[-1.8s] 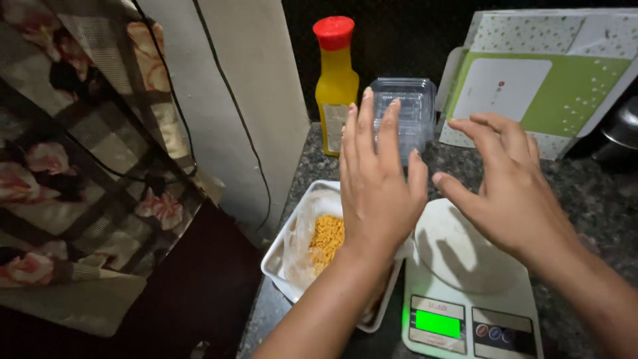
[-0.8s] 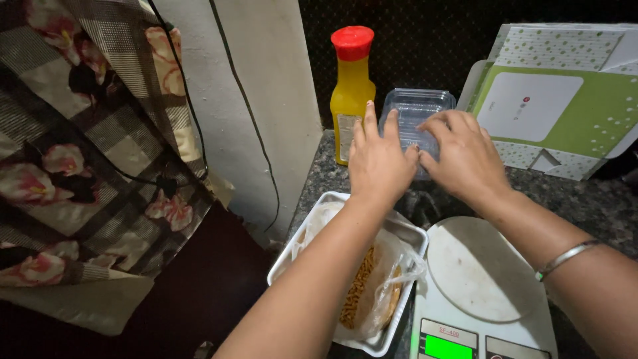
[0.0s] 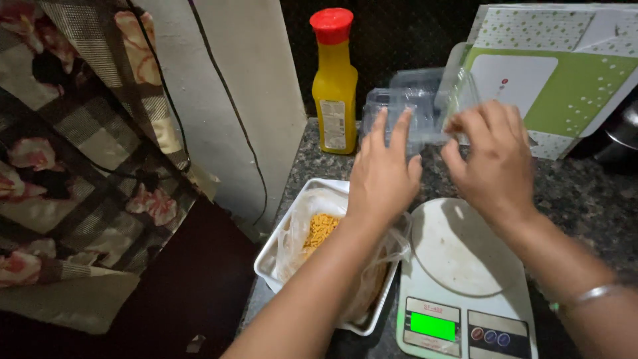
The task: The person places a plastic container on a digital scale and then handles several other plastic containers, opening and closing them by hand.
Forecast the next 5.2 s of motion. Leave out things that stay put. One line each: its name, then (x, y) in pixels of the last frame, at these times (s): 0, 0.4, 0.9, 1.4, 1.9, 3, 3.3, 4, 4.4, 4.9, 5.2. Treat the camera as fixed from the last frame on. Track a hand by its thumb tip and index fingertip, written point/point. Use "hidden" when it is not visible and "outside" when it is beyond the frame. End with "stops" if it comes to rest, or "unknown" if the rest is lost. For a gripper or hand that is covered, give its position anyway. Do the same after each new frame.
clear plastic hinged container: (434, 104) (461, 189) (464, 220) (475, 223) stops
left hand: (418, 160)/(404, 109) (446, 228)/(435, 182) (449, 265)/(440, 220) (448, 268)/(443, 223) (446, 266)/(436, 222) (411, 258)/(397, 230) (401, 264)/(398, 234) (403, 261)/(400, 236) (403, 270)/(401, 238) stops
right hand: (451, 141)/(459, 134) (474, 227)/(480, 214) (477, 264)/(481, 253) (494, 263)/(508, 241) (504, 268)/(511, 252) (525, 256)/(533, 244) (528, 256)/(529, 246) (535, 259)/(527, 243) (535, 259)/(528, 246) stops

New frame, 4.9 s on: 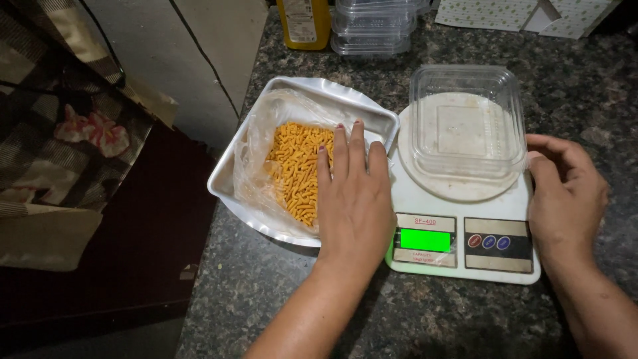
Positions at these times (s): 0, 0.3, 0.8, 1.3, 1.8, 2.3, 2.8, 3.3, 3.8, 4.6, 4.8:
clear plastic hinged container: (467, 123) (467, 123) (467, 123) (467, 123) (467, 123) (467, 123) (467, 123) (467, 123) (470, 122) (494, 116) (507, 108)
left hand: (375, 183)/(372, 145) (374, 185)/(372, 145) (375, 183)/(372, 144) (375, 183)/(373, 137) (370, 184)/(403, 119) (372, 184)/(403, 119) (371, 185)/(404, 119) (371, 184)/(404, 119) (371, 184)/(404, 120) (374, 184)/(419, 125) (376, 187)/(401, 134)
right hand: (536, 156)/(530, 144) (538, 157)/(531, 145) (537, 156)/(532, 143) (557, 149)/(542, 129) (504, 166)/(518, 123) (506, 167)/(519, 126) (507, 166)/(519, 123) (505, 166)/(520, 123) (496, 171)/(520, 122) (528, 160)/(544, 125) (553, 162)/(551, 129)

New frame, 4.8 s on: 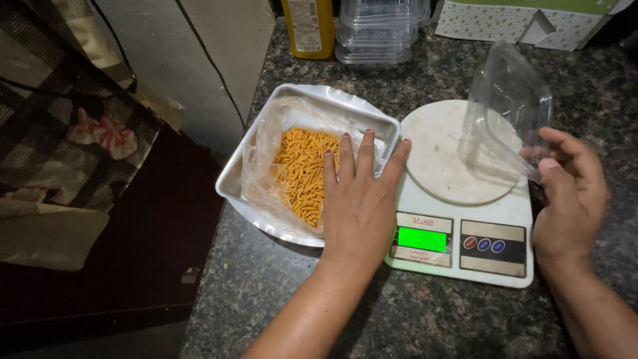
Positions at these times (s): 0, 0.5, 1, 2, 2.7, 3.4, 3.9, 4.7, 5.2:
clear plastic hinged container: (505, 115) (526, 108) (590, 106) (496, 126) (480, 129) (483, 146) (486, 155) (491, 152) (503, 139)
left hand: (379, 188)/(403, 137) (377, 191)/(401, 139) (379, 191)/(396, 133) (377, 193)/(398, 134) (385, 186)/(400, 135) (397, 192)/(400, 140) (500, 210)/(438, 129) (516, 204)/(499, 152) (477, 100)/(449, 98)
right hand: (548, 166)/(546, 134) (557, 163)/(556, 139) (589, 167)/(589, 149) (552, 158)/(567, 135) (529, 157)/(540, 129) (527, 171)/(561, 140) (530, 175)/(552, 139) (547, 171)/(560, 131) (562, 186)/(583, 128)

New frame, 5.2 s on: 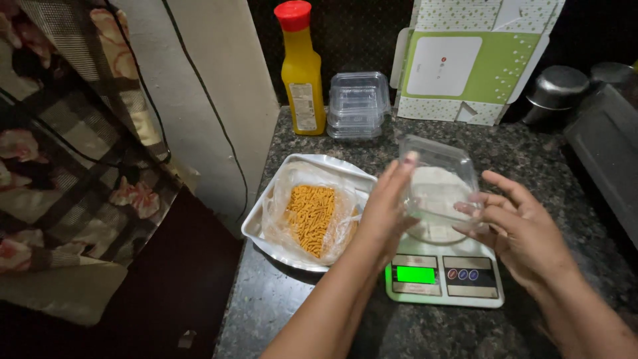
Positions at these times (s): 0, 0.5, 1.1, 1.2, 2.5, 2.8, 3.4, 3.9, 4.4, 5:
clear plastic hinged container: (440, 184) (438, 189) (455, 197) (454, 197) (438, 184) (440, 179) (428, 168) (424, 175) stops
left hand: (411, 161)/(404, 161) (423, 173)/(435, 165) (467, 205)/(456, 167) (465, 205)/(457, 169) (447, 191)/(416, 167) (447, 188)/(416, 163) (437, 179)/(401, 165) (438, 181)/(402, 163) (435, 184)/(402, 163) (434, 189)/(404, 160)
right hand: (480, 213)/(490, 177) (449, 223)/(469, 179) (467, 237)/(472, 185) (466, 238)/(470, 186) (453, 219)/(450, 191) (451, 218)/(445, 189) (452, 215)/(452, 204) (445, 223)/(447, 205) (443, 223)/(445, 207) (448, 223)/(449, 208)

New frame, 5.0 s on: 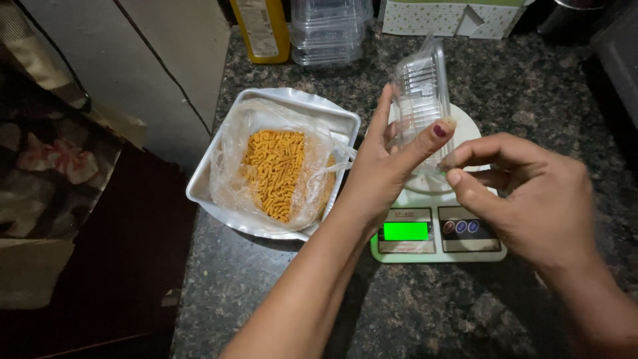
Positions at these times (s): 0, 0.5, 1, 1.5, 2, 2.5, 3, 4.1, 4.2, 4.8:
clear plastic hinged container: (422, 112) (439, 125) (443, 126) (443, 121) (442, 121) (442, 120) (443, 124) (423, 105) (424, 105) (430, 93)
left hand: (440, 131)/(393, 90) (456, 149)/(408, 99) (456, 147)/(412, 94) (460, 145)/(412, 95) (458, 141)/(412, 96) (437, 146)/(408, 95) (440, 156)/(412, 97) (438, 129)/(390, 102) (438, 127)/(388, 99) (452, 138)/(386, 75)
right hand: (454, 176)/(455, 156) (463, 152)/(487, 93) (457, 161)/(455, 109) (464, 161)/(453, 108) (463, 160)/(454, 105) (464, 159)/(454, 109) (463, 165)/(455, 109) (461, 153)/(463, 127) (459, 157)/(461, 131) (478, 143)/(463, 136)

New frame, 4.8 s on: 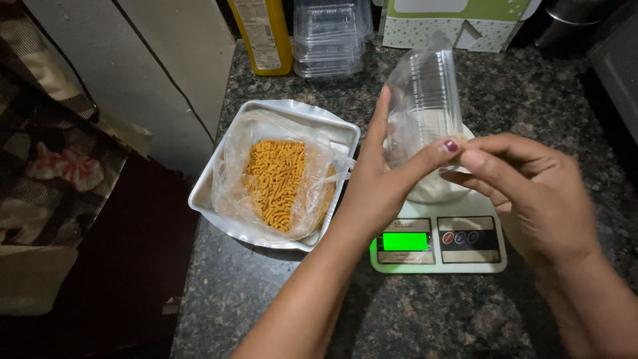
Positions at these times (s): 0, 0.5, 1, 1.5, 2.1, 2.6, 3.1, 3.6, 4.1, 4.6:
clear plastic hinged container: (425, 108) (431, 104) (446, 116) (427, 127) (445, 128) (443, 136) (443, 130) (446, 136) (449, 139) (453, 133)
left hand: (445, 150)/(384, 91) (448, 150)/(392, 85) (431, 139)/(420, 95) (391, 130)/(387, 125) (412, 149)/(418, 152) (431, 164)/(431, 163) (421, 155)/(426, 151) (419, 156)/(410, 170) (418, 160)/(424, 163) (416, 168)/(418, 161)
right hand: (472, 155)/(458, 148) (471, 156)/(457, 151) (447, 168)/(472, 101) (421, 196)/(420, 142) (432, 176)/(436, 148) (437, 163)/(449, 149) (438, 163)/(445, 139) (419, 186)/(430, 155) (432, 174)/(442, 152) (430, 172)/(438, 156)

